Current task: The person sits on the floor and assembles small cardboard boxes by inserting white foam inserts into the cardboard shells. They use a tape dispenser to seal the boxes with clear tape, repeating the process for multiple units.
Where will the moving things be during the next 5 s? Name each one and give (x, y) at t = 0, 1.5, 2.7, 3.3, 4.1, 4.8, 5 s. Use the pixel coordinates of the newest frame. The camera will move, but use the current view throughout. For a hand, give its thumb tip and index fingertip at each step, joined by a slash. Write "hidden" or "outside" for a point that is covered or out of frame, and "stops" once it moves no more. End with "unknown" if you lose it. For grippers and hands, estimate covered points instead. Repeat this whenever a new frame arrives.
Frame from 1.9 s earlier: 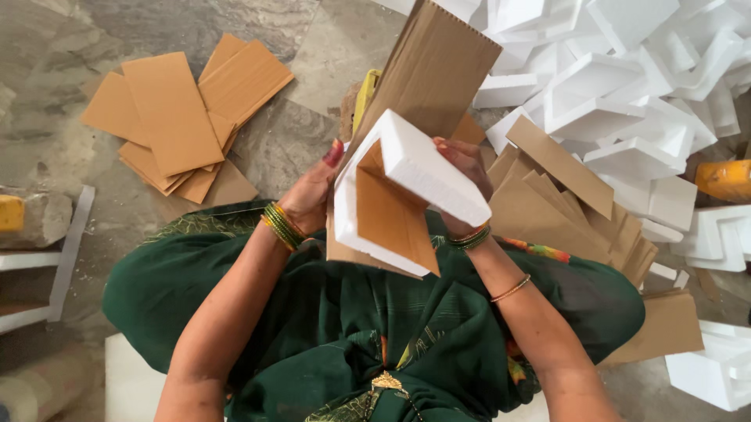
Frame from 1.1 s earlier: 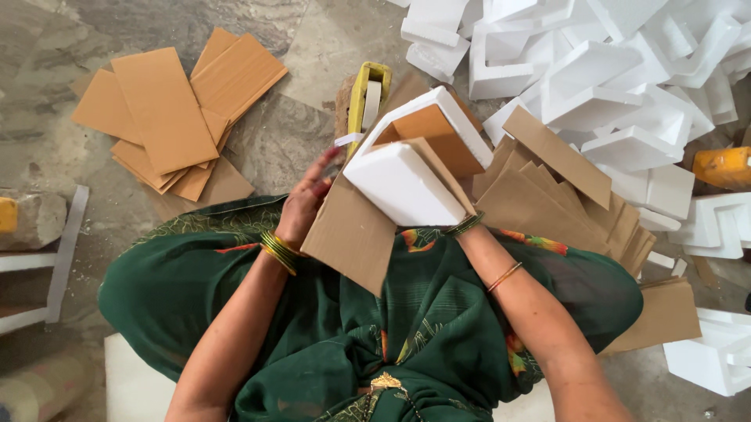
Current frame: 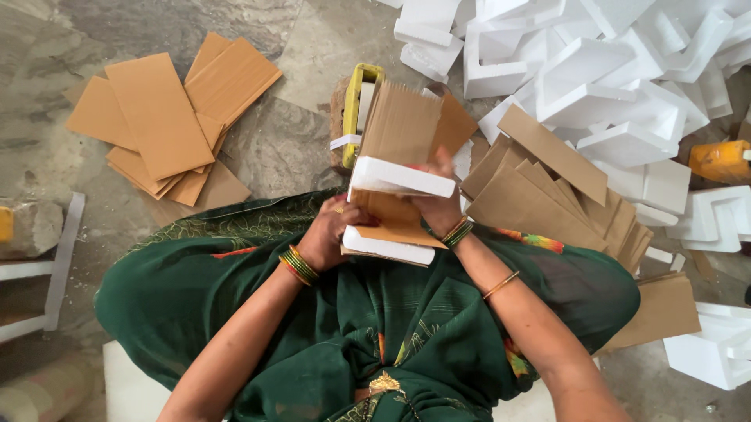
white foam insert with brown cardboard covering: (397, 188) (381, 227) (370, 248) (366, 243) stops
left hand: (368, 248)/(373, 224) (345, 192)/(323, 161) (341, 199)/(346, 196) (345, 194)/(341, 194) (366, 206)/(366, 184) (357, 200)/(361, 180) (355, 201)/(363, 182)
right hand: (409, 190)/(424, 151) (385, 196)/(391, 172) (389, 191)/(382, 198) (378, 190)/(374, 192) (378, 214)/(377, 196) (371, 197)/(373, 181) (377, 190)/(377, 177)

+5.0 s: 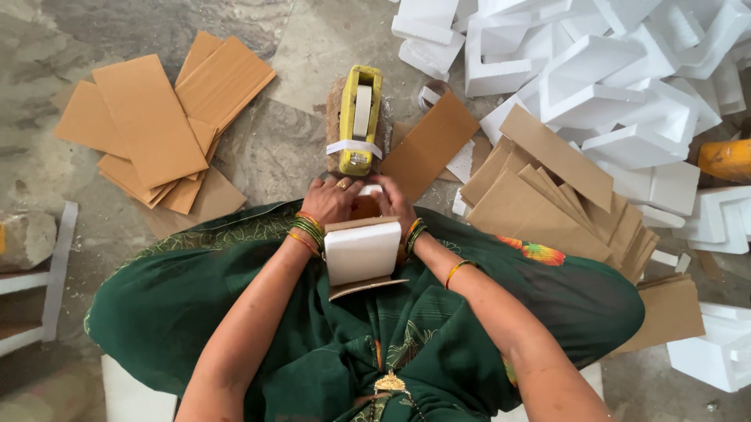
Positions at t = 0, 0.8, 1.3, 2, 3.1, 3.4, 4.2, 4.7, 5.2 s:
left hand: (350, 203)/(359, 183) (348, 209)/(356, 189) (363, 218)/(356, 193) (362, 218)/(361, 191) (354, 208)/(355, 190) (353, 208)/(353, 190) (348, 214)/(355, 191) (348, 219)/(350, 203) (348, 216)/(344, 198)
right hand: (373, 192)/(373, 178) (373, 222)/(369, 215) (371, 233)/(380, 222) (364, 186)/(364, 188) (404, 190)/(392, 180) (356, 144)/(358, 146) (356, 232)/(356, 227) (357, 173)/(361, 177) (359, 198)/(372, 196)

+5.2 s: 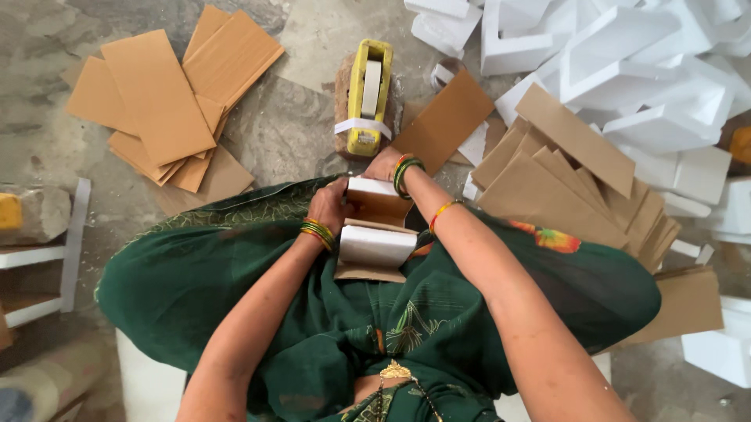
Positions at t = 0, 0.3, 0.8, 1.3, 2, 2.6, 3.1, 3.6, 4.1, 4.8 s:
white foam insert with brown cardboard covering: (377, 229) (378, 231) (378, 198) (379, 173) (368, 201) (366, 206) (367, 207) (370, 209) (364, 204) (368, 197)
left hand: (356, 204)/(352, 186) (360, 207)/(359, 179) (342, 166)/(351, 181) (359, 199)/(318, 140) (357, 198)/(341, 152) (359, 174)/(348, 154) (349, 165)/(347, 168) (358, 166)/(357, 169) (353, 192)/(323, 139) (351, 195)/(334, 195)
right hand: (367, 185)/(380, 184) (366, 173)/(376, 176) (397, 166)/(409, 139) (397, 192)/(423, 156) (385, 192)/(383, 166) (372, 199)/(379, 176) (385, 163)/(378, 167) (386, 179)/(381, 168) (380, 189)/(401, 170) (384, 188)/(402, 187)

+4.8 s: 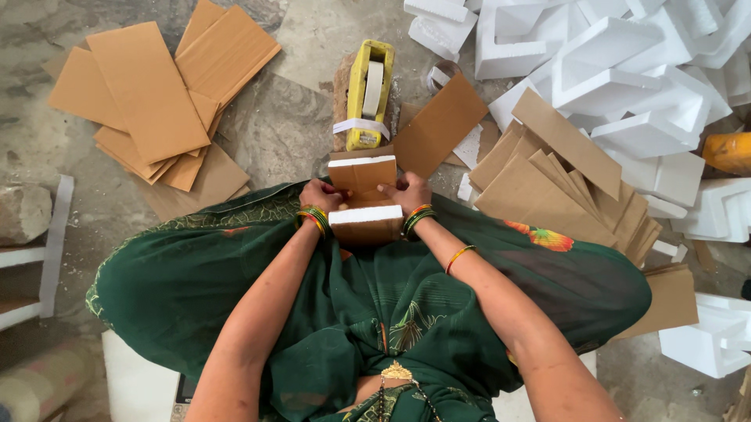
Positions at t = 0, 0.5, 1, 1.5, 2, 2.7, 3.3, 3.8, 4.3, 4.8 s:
white foam insert with brown cardboard covering: (364, 197) (363, 199) (363, 204) (355, 209) (354, 209) (356, 211) (359, 210) stops
left hand: (346, 194)/(329, 194) (344, 191)/(333, 177) (347, 196)/(342, 182) (356, 192)/(357, 152) (348, 191)/(357, 160) (356, 190)/(359, 163) (362, 181)/(363, 166) (360, 185)/(366, 167) (367, 191)/(363, 173) (366, 191)/(359, 171)
right hand: (380, 187)/(397, 187) (380, 191)/(398, 189) (372, 198)/(372, 176) (367, 199)/(369, 182) (362, 201)/(362, 182) (366, 204)/(365, 188) (382, 140)/(381, 134) (374, 203)/(376, 199) (375, 195)/(376, 197) (372, 143)/(376, 145)

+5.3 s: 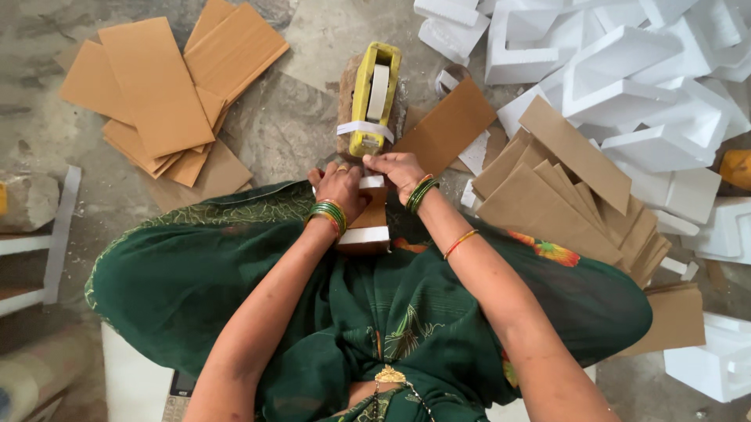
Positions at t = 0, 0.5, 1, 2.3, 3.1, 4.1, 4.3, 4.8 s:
white foam insert with brown cardboard covering: (364, 218) (367, 224) (369, 225) (373, 225) (376, 230) stops
left hand: (367, 201)/(359, 181) (370, 210)/(360, 179) (364, 205)/(363, 175) (354, 191)/(357, 174) (348, 192)/(357, 177) (358, 211)/(359, 195) (366, 213)/(356, 189) (360, 222)/(359, 201)
right hand: (367, 163)/(369, 169) (383, 188)/(381, 192) (381, 222)/(382, 206) (366, 197)/(374, 192) (366, 219)/(368, 215) (365, 172)/(373, 172) (368, 184)/(380, 180) (378, 175)/(380, 171)

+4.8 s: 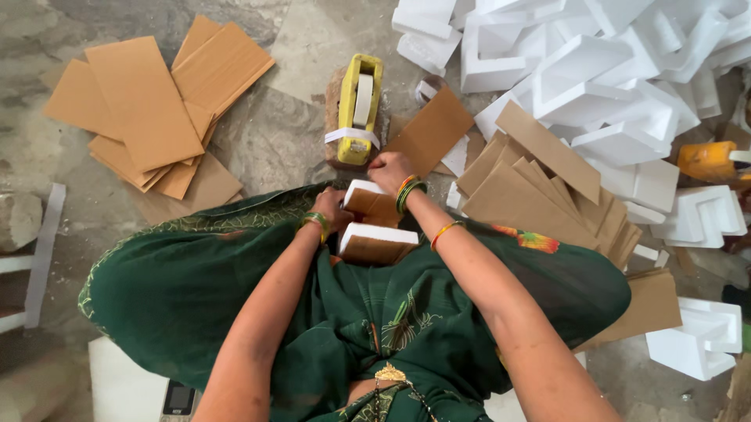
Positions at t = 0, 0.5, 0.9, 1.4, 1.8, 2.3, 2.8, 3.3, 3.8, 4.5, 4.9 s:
white foam insert with brown cardboard covering: (375, 223) (363, 207) (342, 207) (352, 192) (349, 186) (364, 192) (364, 224) (363, 222) (379, 250) hidden hidden
left hand: (356, 216)/(354, 197) (333, 201)/(314, 191) (328, 224)/(320, 214) (338, 215)/(324, 209) (335, 208)/(336, 210) (346, 215)/(331, 210) (344, 246)/(324, 238) (340, 240)/(317, 223) (351, 266)/(376, 250) (155, 136)/(89, 105) (202, 127)/(126, 103)
right hand: (371, 170)/(373, 167) (377, 203)/(378, 196) (365, 153)/(364, 153) (349, 210)/(349, 209) (357, 259)/(356, 253) (385, 192)/(378, 188) (385, 168)/(377, 179) (348, 177)/(346, 180) (384, 220)/(372, 206) (395, 174)/(391, 175) (390, 212)/(387, 206)

